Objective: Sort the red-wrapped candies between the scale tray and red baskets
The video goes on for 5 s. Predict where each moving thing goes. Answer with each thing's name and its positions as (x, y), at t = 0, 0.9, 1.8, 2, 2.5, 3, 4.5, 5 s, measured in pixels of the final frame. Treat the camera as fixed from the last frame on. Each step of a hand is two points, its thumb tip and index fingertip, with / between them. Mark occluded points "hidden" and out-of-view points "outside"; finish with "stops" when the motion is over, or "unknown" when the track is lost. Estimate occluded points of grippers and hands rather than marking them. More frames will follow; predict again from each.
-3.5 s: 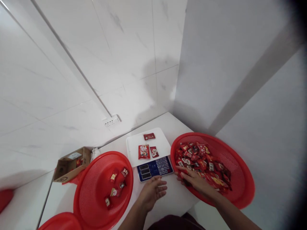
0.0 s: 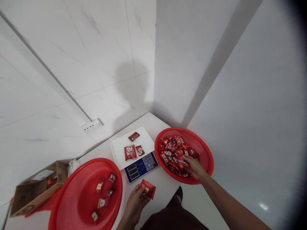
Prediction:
red candy packet with white label: (148, 188) (144, 183) (137, 142) (137, 142) (137, 142) (137, 142) (137, 142) (147, 143)
flat red candy packet: hidden hidden hidden hidden (179, 167) (158, 189) (178, 169) hidden
left hand: (145, 184)/(145, 185) (140, 180)/(140, 181) (139, 194)/(140, 192) (141, 193)/(142, 191) (138, 197)/(139, 194) (145, 194)/(148, 193) (137, 143)/(133, 142) (149, 144)/(146, 141)
right hand: (182, 156)/(181, 154) (178, 162)/(178, 159) (176, 164)/(176, 161) (176, 165)/(176, 164) (177, 166)/(179, 168) (157, 189)/(153, 180) (179, 173)/(175, 165) (173, 166)/(170, 161)

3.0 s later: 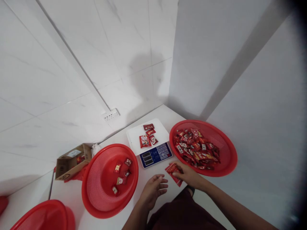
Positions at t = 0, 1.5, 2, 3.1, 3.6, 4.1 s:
red candy packet with white label: (151, 132) (151, 132) (162, 133) (166, 138) (154, 130) (150, 134)
flat red candy packet: (174, 173) (195, 160) hidden hidden hidden hidden
left hand: (162, 176)/(164, 176) (152, 132)/(148, 131) (165, 134)/(161, 130) (165, 135)/(165, 135) (154, 131)/(152, 125) (150, 140)/(148, 134)
right hand: (173, 173)/(169, 165) (195, 163)/(191, 156) (190, 156)/(185, 152) (190, 150)/(188, 148) (202, 161)/(197, 161) (192, 161)/(188, 158)

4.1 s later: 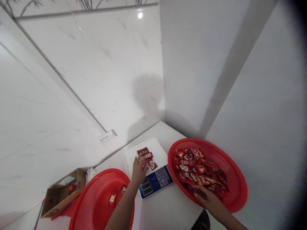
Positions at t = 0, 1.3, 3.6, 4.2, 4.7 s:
left hand: (146, 165)/(145, 158) (143, 216)/(139, 203) (145, 217)/(140, 205) (152, 216)/(149, 204) (154, 214)/(151, 203)
right hand: (194, 193)/(190, 188) (188, 200)/(186, 186) (192, 188)/(185, 179) (188, 186)/(186, 178) (198, 177)/(190, 173)

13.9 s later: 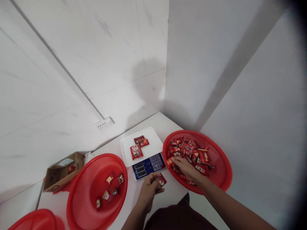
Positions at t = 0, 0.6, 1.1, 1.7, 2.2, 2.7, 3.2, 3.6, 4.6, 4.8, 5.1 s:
dark red candy with white picture: (161, 181) (148, 195) (153, 192) (155, 191) (162, 192) (156, 194) (156, 196) (148, 192) (153, 206) (155, 199) (183, 167)
small red candy with orange print: (170, 161) (156, 157) hidden hidden hidden hidden hidden hidden hidden hidden hidden
small red candy with pale print: hidden hidden hidden (178, 154) (158, 171) (156, 175) (155, 178) (153, 155) (145, 149) stops
left hand: (160, 179)/(160, 176) (147, 191)/(146, 189) (150, 183)/(150, 184) (154, 182)/(154, 183) (161, 179)/(162, 182) (153, 178)/(155, 185) (152, 183)/(155, 185) (145, 188)/(145, 188) (154, 212)/(149, 197) (148, 209)/(146, 201) (138, 189)/(140, 186)
right hand: (170, 158)/(171, 163) (159, 155)/(159, 159) (178, 149)/(175, 148) (177, 156)/(179, 156) (156, 176)/(156, 176) (154, 172)/(158, 179) (154, 174)/(158, 180) (152, 154)/(155, 157) (148, 202)/(153, 205) (152, 193)/(155, 196) (177, 164)/(176, 164)

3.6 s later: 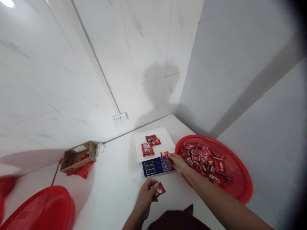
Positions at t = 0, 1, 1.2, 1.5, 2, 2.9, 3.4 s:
dark red candy with white picture: (160, 189) (163, 203) (165, 197) (197, 171) hidden hidden hidden
small red candy with gold print: (156, 141) (156, 141) (156, 141) (156, 141) (157, 141) (189, 174) hidden
small red candy with pale print: (165, 155) (157, 147) stops
left hand: (160, 183)/(158, 184) (168, 208)/(162, 194) (161, 204)/(158, 197) (150, 184)/(151, 182) (160, 145)/(158, 140) (193, 180)/(193, 169) (177, 184)/(174, 181)
right hand: (165, 153)/(168, 156) (161, 198)/(165, 202) (166, 190)/(168, 194) (193, 166)/(190, 166) (202, 173)/(200, 170) (195, 170)/(191, 170) (200, 156)/(199, 147)

